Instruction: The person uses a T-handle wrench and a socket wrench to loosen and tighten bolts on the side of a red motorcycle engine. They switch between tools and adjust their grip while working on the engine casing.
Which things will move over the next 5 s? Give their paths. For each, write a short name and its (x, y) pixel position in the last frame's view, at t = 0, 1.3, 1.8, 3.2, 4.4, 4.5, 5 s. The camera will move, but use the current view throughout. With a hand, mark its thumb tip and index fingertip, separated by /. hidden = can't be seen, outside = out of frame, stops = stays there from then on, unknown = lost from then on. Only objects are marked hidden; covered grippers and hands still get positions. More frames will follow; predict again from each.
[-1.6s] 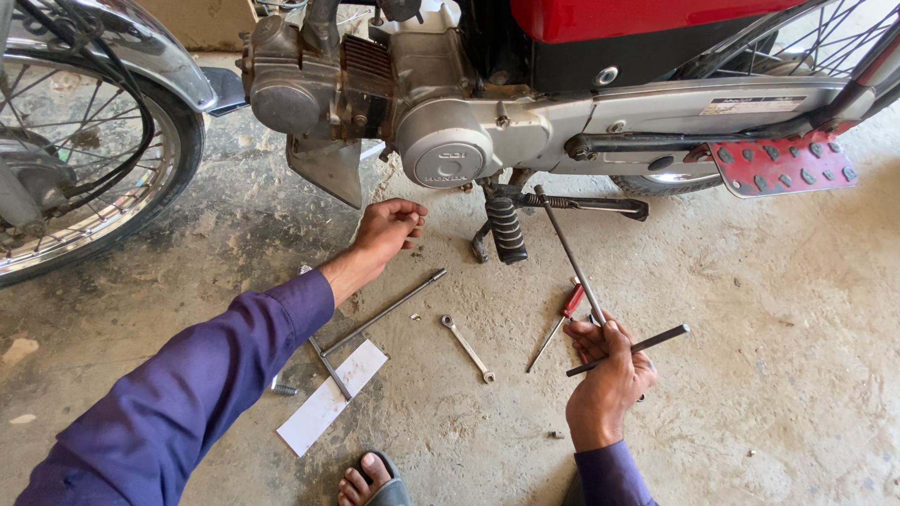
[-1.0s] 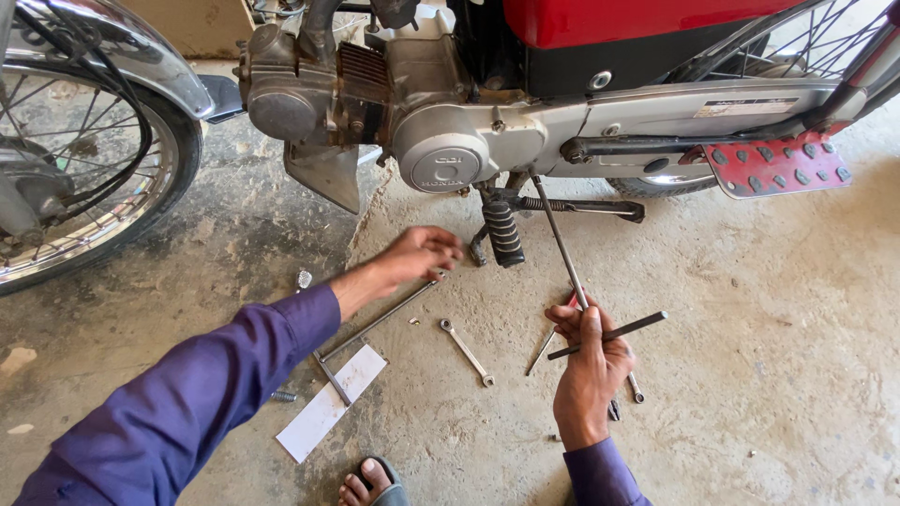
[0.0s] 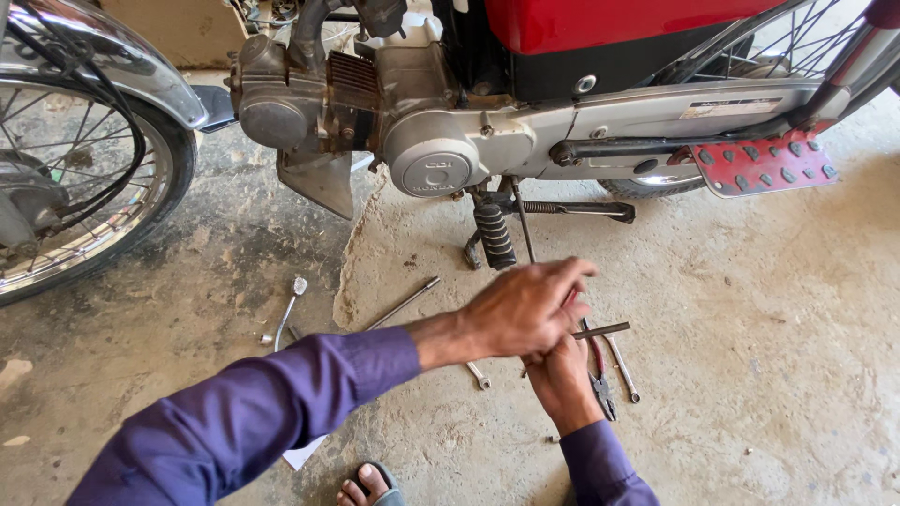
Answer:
left hand: (581, 310)/(582, 281) (551, 271)/(556, 290) (543, 268)/(548, 281) (568, 290)/(560, 315) (568, 282)/(565, 308) stops
right hand: (558, 310)/(539, 302) (565, 334)/(557, 326) (591, 337)/(610, 322) (559, 343)/(588, 324) (583, 334)/(554, 347) (586, 329)/(552, 336) (569, 353)/(565, 341)

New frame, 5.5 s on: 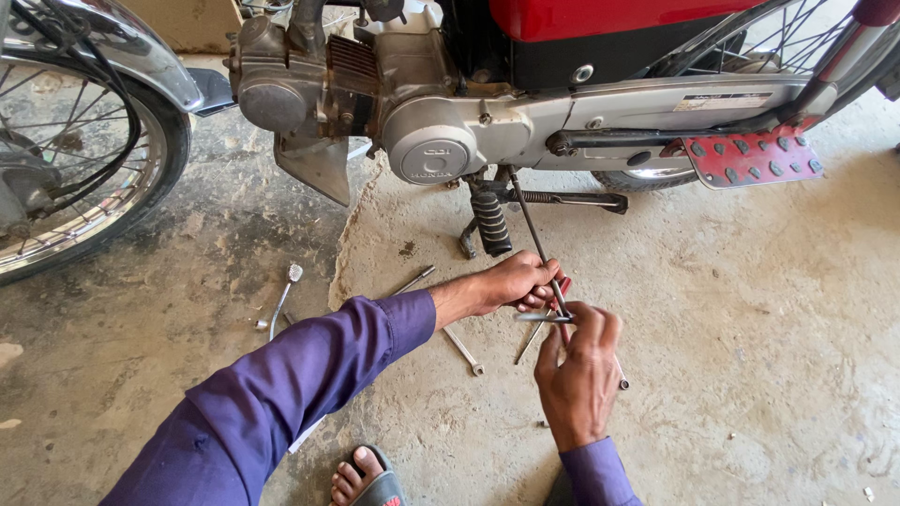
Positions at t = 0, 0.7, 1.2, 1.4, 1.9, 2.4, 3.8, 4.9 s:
left hand: (559, 262)/(562, 288) (557, 260)/(562, 286) (561, 259)/(562, 284) (562, 254)/(560, 277) (559, 257)/(559, 280) (557, 252)/(556, 272) stops
right hand: (549, 330)/(579, 315) (538, 332)/(569, 308) (567, 316)/(569, 312) (552, 329)/(581, 310) (587, 323)/(567, 323) (506, 362)/(516, 336) (559, 339)/(581, 293) (556, 349)/(550, 328)

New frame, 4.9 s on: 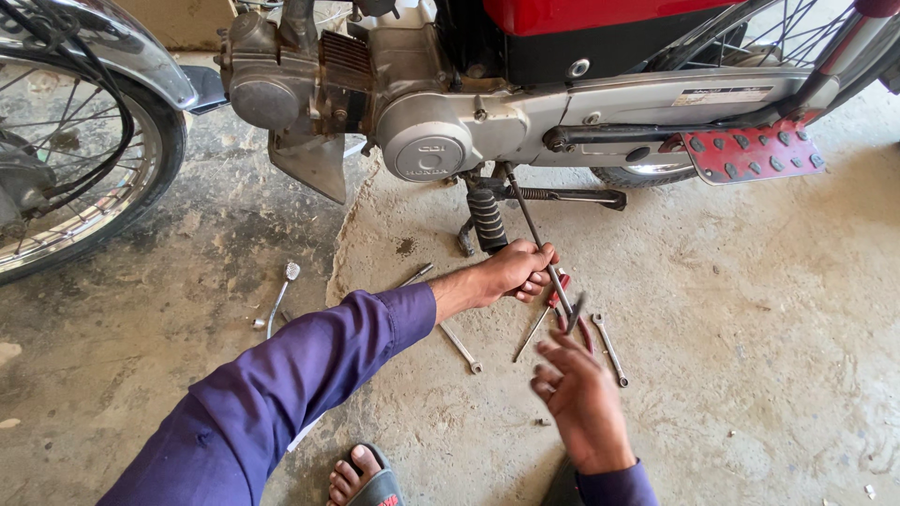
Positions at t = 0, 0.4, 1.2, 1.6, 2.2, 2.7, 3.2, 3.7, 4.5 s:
T-handle socket wrench: (544, 256) (535, 272) (454, 407) (474, 408) (471, 419) (491, 407) (493, 401) (469, 406) (469, 406)
small dark bolt: hidden hidden hidden hidden (481, 272) (372, 354) (362, 355) stops
left hand: (554, 247)/(554, 267) (547, 268)/(547, 290) (464, 411)/(453, 430) (477, 418)/(472, 433) (475, 417)/(469, 438) (470, 447)/(469, 457) (471, 435)/(470, 445) (418, 228)/(428, 232) (417, 188)/(424, 188)
right hand: (554, 348)/(548, 326) (592, 337)/(573, 315) (509, 177)/(522, 175) (509, 179)/(516, 177) (487, 280)/(493, 279) (382, 363)/(387, 354) (384, 350)/(390, 337) (479, 169)/(485, 165) (500, 120)/(505, 119)

